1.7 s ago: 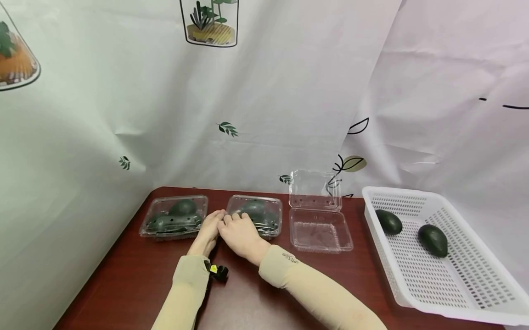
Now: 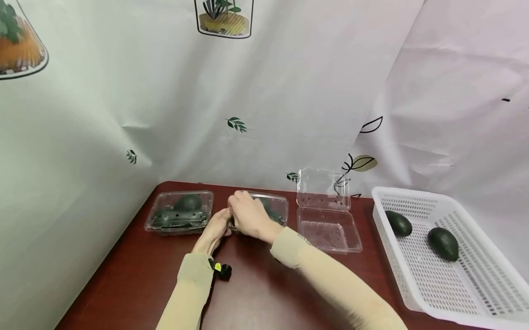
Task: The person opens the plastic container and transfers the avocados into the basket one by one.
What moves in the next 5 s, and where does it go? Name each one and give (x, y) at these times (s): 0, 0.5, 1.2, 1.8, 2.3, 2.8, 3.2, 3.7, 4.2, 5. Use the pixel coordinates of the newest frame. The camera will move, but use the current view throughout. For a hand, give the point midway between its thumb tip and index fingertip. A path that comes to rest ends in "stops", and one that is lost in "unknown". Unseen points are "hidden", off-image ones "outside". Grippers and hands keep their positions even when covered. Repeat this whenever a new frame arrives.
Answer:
clear plastic clamshell container: (260, 213) (260, 210) (262, 210) (263, 210) (263, 210) (262, 208) (262, 205) stops
right hand: (227, 214) (228, 221) (269, 225) (279, 222) (280, 202) (278, 187) (276, 175) (275, 162) (277, 162) (259, 180)

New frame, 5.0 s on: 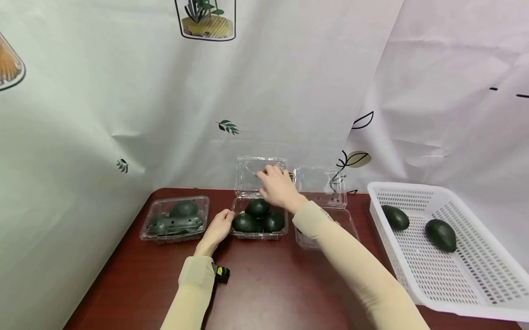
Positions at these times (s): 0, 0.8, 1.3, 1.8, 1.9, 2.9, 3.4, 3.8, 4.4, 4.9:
dark green avocado: (257, 208) (256, 208) (257, 209) (258, 207) (258, 204) (305, 175) (364, 173) (408, 187) (416, 203) (412, 214)
right hand: (253, 182) (247, 209) (250, 212) (251, 209) (252, 206) (300, 177) (362, 175) (408, 186) (417, 206) (413, 218)

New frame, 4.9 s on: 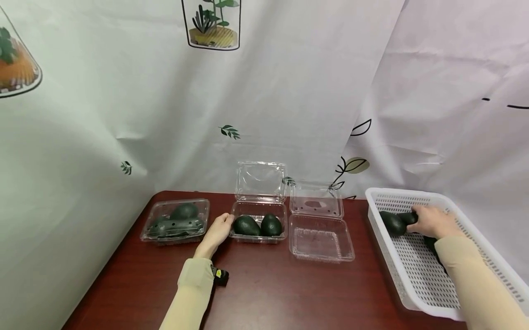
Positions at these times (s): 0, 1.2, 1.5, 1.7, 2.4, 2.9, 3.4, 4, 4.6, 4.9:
right hand: (410, 223) (403, 196) (383, 176) (365, 171) (275, 193) (244, 208) (235, 222) (240, 225) (239, 220) (240, 216)

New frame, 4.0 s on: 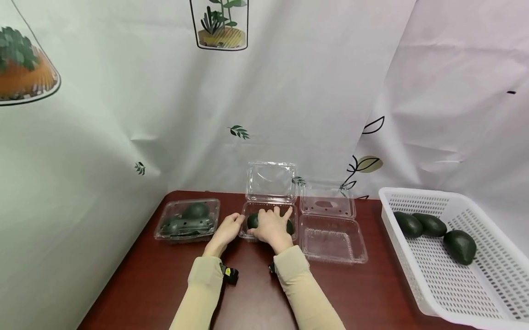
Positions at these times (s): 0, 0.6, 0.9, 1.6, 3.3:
dark green avocado: (258, 222) (256, 218) (257, 216) (266, 211) (409, 186)
right hand: (250, 224) (248, 219) (250, 216) (259, 211) (404, 183)

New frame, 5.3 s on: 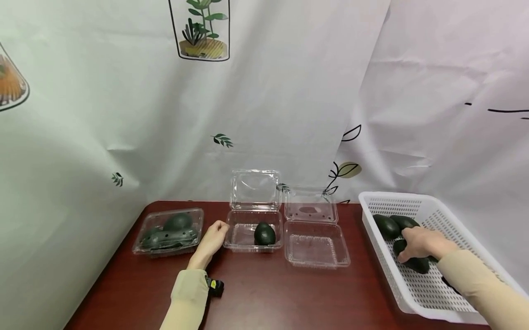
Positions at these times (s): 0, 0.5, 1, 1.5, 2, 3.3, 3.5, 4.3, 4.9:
dark green avocado: (264, 235) (264, 235) (264, 235) (264, 235) (264, 235) (263, 232) (263, 234) (261, 230) (262, 220)

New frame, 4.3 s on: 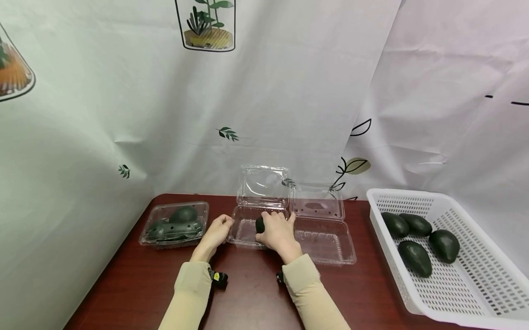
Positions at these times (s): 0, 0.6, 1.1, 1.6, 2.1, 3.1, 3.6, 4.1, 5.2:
dark green avocado: (265, 225) (267, 215) (291, 197) (349, 178) (412, 209) (471, 297) (457, 296) (441, 295) (441, 295)
left hand: (228, 224) (229, 224) (228, 224) (228, 224) (227, 226) (228, 226) (228, 225) (228, 223) (204, 225)
right hand: (255, 228) (258, 218) (282, 198) (342, 181) (406, 214) (436, 261) unknown

